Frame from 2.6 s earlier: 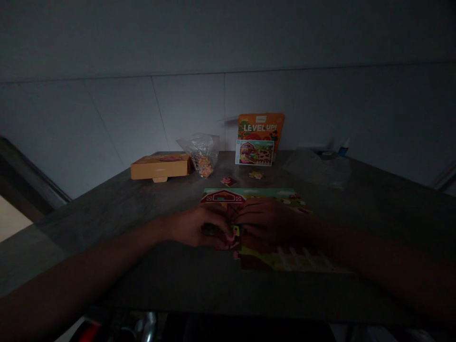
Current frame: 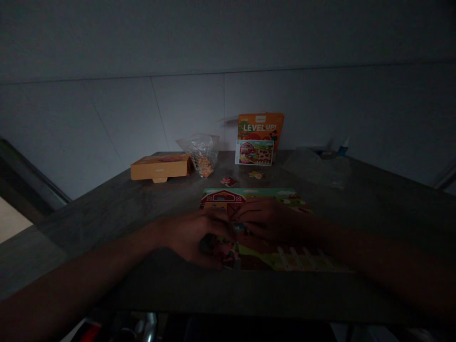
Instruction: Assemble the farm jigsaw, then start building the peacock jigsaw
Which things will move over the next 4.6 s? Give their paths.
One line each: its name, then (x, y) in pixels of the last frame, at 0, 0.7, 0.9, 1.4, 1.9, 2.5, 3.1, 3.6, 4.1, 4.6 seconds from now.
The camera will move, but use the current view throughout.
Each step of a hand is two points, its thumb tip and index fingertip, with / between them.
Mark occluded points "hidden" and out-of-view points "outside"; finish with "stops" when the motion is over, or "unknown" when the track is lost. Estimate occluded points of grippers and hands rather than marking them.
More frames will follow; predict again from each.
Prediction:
left hand: (220, 270)/(239, 250) (230, 268)/(231, 257) (228, 269)/(235, 264) (225, 274)/(236, 265) (225, 281)/(239, 251) (226, 275)/(235, 263) (223, 276)/(233, 265) (226, 276)/(235, 263) (230, 276)/(236, 266) (229, 273)/(236, 264)

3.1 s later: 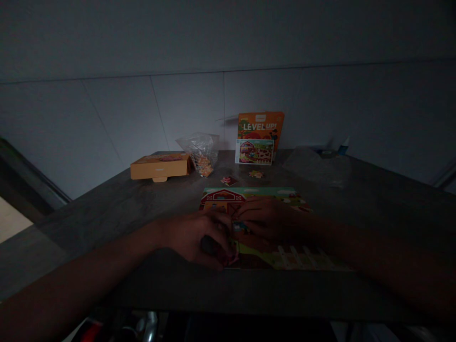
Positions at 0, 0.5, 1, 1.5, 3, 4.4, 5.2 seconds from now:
left hand: (223, 275)/(234, 264) (226, 275)/(235, 262) (231, 275)/(236, 265) (229, 272)/(236, 263) (222, 249)/(207, 255) (227, 269)/(243, 256) (196, 207)/(200, 206)
right hand: (245, 224)/(237, 229) (245, 223)/(237, 228) (245, 223)/(236, 228) (246, 222)/(236, 227) (246, 222)/(237, 228) (244, 224)/(239, 229) (254, 206)/(259, 209)

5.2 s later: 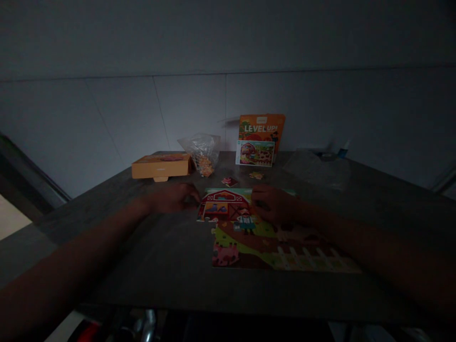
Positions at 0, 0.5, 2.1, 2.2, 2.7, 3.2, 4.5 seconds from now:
pink and brown corner puzzle piece: (228, 181) (228, 181) (228, 181) (226, 181) (229, 179) (228, 179) (217, 241)
left hand: (196, 208)/(201, 207) (196, 214)/(195, 216) (228, 181)/(221, 183) (230, 184)/(223, 181) (233, 184)/(223, 181) (231, 183)/(225, 183) (219, 263)/(223, 237)
right hand: (254, 208)/(259, 210) (254, 208)/(256, 210) (256, 202)/(257, 204) (257, 202)/(258, 204) (254, 202)/(258, 204) (252, 201)/(257, 203) (250, 203)/(251, 204)

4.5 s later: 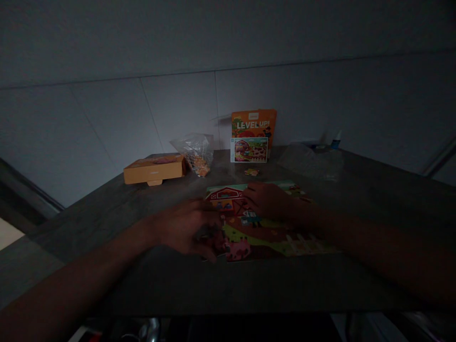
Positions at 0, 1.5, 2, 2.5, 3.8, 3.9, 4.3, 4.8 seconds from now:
yellow-green puzzle piece: (252, 172) (252, 172) (252, 172) (254, 173) (222, 195) (221, 197) (214, 211) (218, 213)
left hand: (218, 263)/(221, 237) (220, 263)/(230, 260) (221, 258)/(208, 250) (218, 261)/(232, 206) (215, 191)/(214, 199) (214, 191)/(213, 198) (210, 199)/(216, 204) (214, 209)/(212, 213)
right hand: (247, 201)/(248, 201) (267, 180)/(265, 181) (263, 175)/(264, 173) (252, 175)/(256, 172) (230, 196)/(232, 197) (230, 198)/(236, 204) (224, 220)/(235, 224) (225, 212)/(241, 222)

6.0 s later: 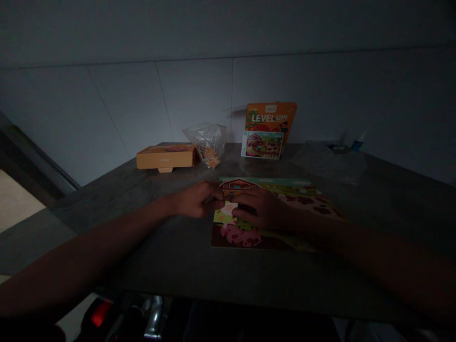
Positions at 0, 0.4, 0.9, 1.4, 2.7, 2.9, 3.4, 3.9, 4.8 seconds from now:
left hand: (224, 205)/(217, 213) (226, 212)/(216, 214) (225, 213)/(214, 215) (224, 214)/(216, 211) (224, 217)/(225, 210) (225, 218)/(225, 210) (225, 215)/(223, 211) (231, 220)/(240, 193) (231, 206)/(232, 184)
right hand: (234, 212)/(228, 207) (233, 212)/(227, 208) (232, 212)/(230, 211) (233, 213)/(231, 213) (236, 212)/(232, 213) (236, 211)/(232, 213) (236, 210)/(234, 214) (238, 205)/(232, 194) (324, 170)/(322, 161)

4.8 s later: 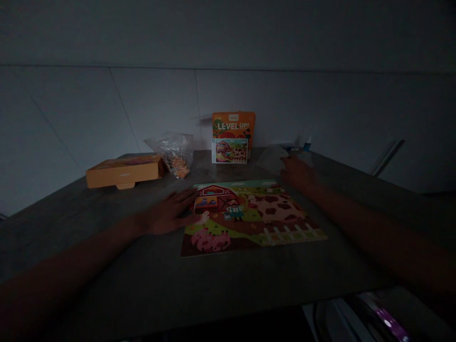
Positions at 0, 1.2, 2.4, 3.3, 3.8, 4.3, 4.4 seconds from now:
pink and brown corner puzzle piece: (194, 244) (194, 244) (200, 237) hidden hidden hidden hidden
farm jigsaw puzzle: (244, 211) (244, 211) (244, 207) (280, 186) (298, 179) (294, 168) (294, 168)
empty clear plastic bag: (285, 161) (204, 210) (175, 201) (168, 190) stops
left hand: (200, 217)/(202, 193) (187, 213)/(207, 207) (170, 199)/(165, 206) (185, 207)/(196, 207) stops
right hand: (282, 172)/(280, 163) (237, 212)/(224, 191) (240, 243)/(220, 227) (240, 208)/(232, 200) (255, 188)/(257, 185) (264, 178)/(267, 176) (265, 177)/(269, 175)

